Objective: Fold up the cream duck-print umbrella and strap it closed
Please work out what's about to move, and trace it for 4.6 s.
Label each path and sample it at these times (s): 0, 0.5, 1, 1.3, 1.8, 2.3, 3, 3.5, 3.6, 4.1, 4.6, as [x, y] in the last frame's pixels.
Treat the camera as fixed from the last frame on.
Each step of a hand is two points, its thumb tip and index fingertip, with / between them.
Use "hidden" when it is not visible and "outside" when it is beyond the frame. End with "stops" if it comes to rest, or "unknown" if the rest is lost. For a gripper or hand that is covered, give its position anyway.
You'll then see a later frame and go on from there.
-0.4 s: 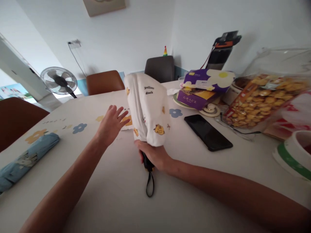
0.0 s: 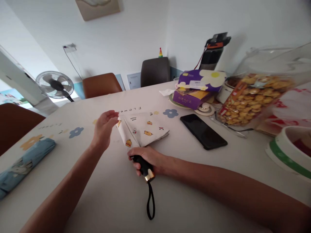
cream duck-print umbrella: [135, 137] [135, 139] [137, 135] [135, 134] [132, 134] [129, 134] [126, 138] [128, 140] [130, 138] [135, 131] [125, 138]
left hand: [119, 117]/[117, 112] [159, 125]/[165, 125] [137, 108]/[143, 105] [103, 125]/[106, 120] [88, 138]/[88, 138] [82, 143]/[83, 144] [83, 153]/[88, 158] [120, 137]/[121, 141] [124, 131]/[122, 135] [126, 113]/[129, 115] [99, 116]/[99, 116]
right hand: [128, 153]/[131, 156] [128, 153]/[131, 158] [129, 151]/[131, 157] [129, 150]/[131, 154] [135, 136]/[132, 152] [128, 142]/[131, 151] [128, 148]/[133, 153] [129, 154]/[133, 157] [130, 154]/[134, 159] [131, 146]/[138, 156] [126, 148]/[135, 162]

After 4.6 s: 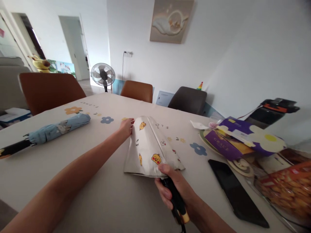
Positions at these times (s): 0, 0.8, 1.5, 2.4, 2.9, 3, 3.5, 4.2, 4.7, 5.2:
cream duck-print umbrella: [154, 151] [163, 148] [151, 156] [156, 158] [157, 158] [156, 156] [154, 155] [154, 151] [155, 155] [151, 157]
left hand: [135, 118]/[135, 117] [160, 128]/[162, 130] [135, 119]/[136, 121] [179, 150]/[183, 151] [171, 130]/[174, 131] [157, 127]/[160, 127] [126, 147]/[125, 144] [117, 154]/[121, 159] [123, 145]/[129, 143] [134, 125]/[133, 125]
right hand: [159, 164]/[163, 184] [158, 161]/[156, 177] [150, 172]/[146, 182] [151, 166]/[148, 177] [152, 166]/[148, 178] [152, 166]/[148, 177] [163, 157]/[148, 178] [155, 161]/[150, 177] [154, 166]/[150, 179] [147, 178]/[149, 186]

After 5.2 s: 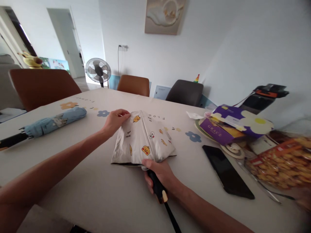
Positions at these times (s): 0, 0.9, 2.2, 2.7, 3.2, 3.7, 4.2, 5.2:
cream duck-print umbrella: [147, 143] [146, 143] [146, 141] [145, 142] [151, 144] [153, 145] [149, 142] [151, 137]
left hand: [130, 115]/[130, 115] [120, 122]/[123, 119] [144, 126]/[147, 127] [133, 112]/[136, 118] [163, 127]/[167, 126] [169, 129]/[171, 133] [127, 121]/[131, 118] [112, 133]/[116, 137]
right hand: [143, 160]/[146, 168] [143, 157]/[144, 166] [141, 157]/[136, 159] [143, 156]/[142, 166] [145, 151]/[143, 165] [146, 151]/[144, 165] [146, 153]/[144, 165] [148, 151]/[150, 158]

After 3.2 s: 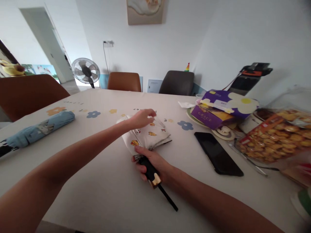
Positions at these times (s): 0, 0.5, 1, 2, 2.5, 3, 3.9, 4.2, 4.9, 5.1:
cream duck-print umbrella: [140, 138] [143, 138] [137, 136] [139, 131] [140, 135] [141, 133] [137, 131] [143, 127] [146, 126] [146, 125]
left hand: [152, 119]/[156, 117] [158, 121]/[161, 124] [112, 118]/[114, 114] [98, 132]/[103, 135] [116, 129]/[121, 127] [139, 121]/[139, 124] [130, 110]/[135, 114] [133, 115]/[143, 126] [144, 155]/[150, 131] [145, 145]/[150, 131]
right hand: [135, 146]/[134, 159] [136, 145]/[134, 159] [136, 147]/[134, 159] [137, 145]/[141, 152] [141, 141]/[141, 153] [136, 148]/[139, 150] [133, 149]/[129, 161] [141, 143]/[134, 152] [144, 139]/[145, 155] [143, 138]/[142, 151]

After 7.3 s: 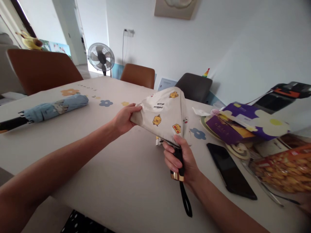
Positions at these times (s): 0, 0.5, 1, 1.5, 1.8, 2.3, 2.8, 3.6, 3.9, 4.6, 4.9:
cream duck-print umbrella: [169, 121] [175, 119] [168, 123] [160, 131] [162, 129] [171, 126] [164, 131] [166, 134] [170, 132] [165, 128] [163, 128]
left hand: [142, 108]/[140, 108] [146, 114]/[140, 117] unknown
right hand: [173, 134]/[173, 152] [178, 131]/[178, 148] [164, 140]/[165, 162] [159, 147]/[152, 151] [161, 144]/[155, 147] [157, 148]/[157, 162] [157, 141]/[155, 149] [155, 142]/[157, 150] [156, 142]/[158, 149] [170, 134]/[161, 152] [167, 134]/[160, 153]

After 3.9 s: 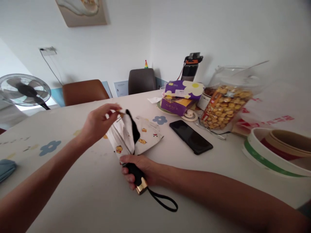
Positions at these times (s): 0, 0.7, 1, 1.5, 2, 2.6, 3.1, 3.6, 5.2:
cream duck-print umbrella: [127, 141] [121, 140] [120, 141] [116, 146] [116, 151] [116, 149] [116, 151] [115, 150] [109, 159]
left hand: [117, 114]/[121, 111] [73, 153]/[71, 151] [67, 165]/[75, 162] [77, 170]/[84, 172] [100, 152]/[106, 152] [114, 138]/[116, 134] [90, 127]/[99, 127] [73, 130]/[74, 130] [42, 218]/[48, 212]
right hand: [120, 159]/[125, 166] [130, 142]/[130, 166] [128, 143]/[130, 167] [121, 168]/[129, 176] [119, 175]/[127, 185] [116, 179]/[124, 186] [115, 179]/[122, 186] [114, 187]/[122, 193] [119, 159]/[124, 181]

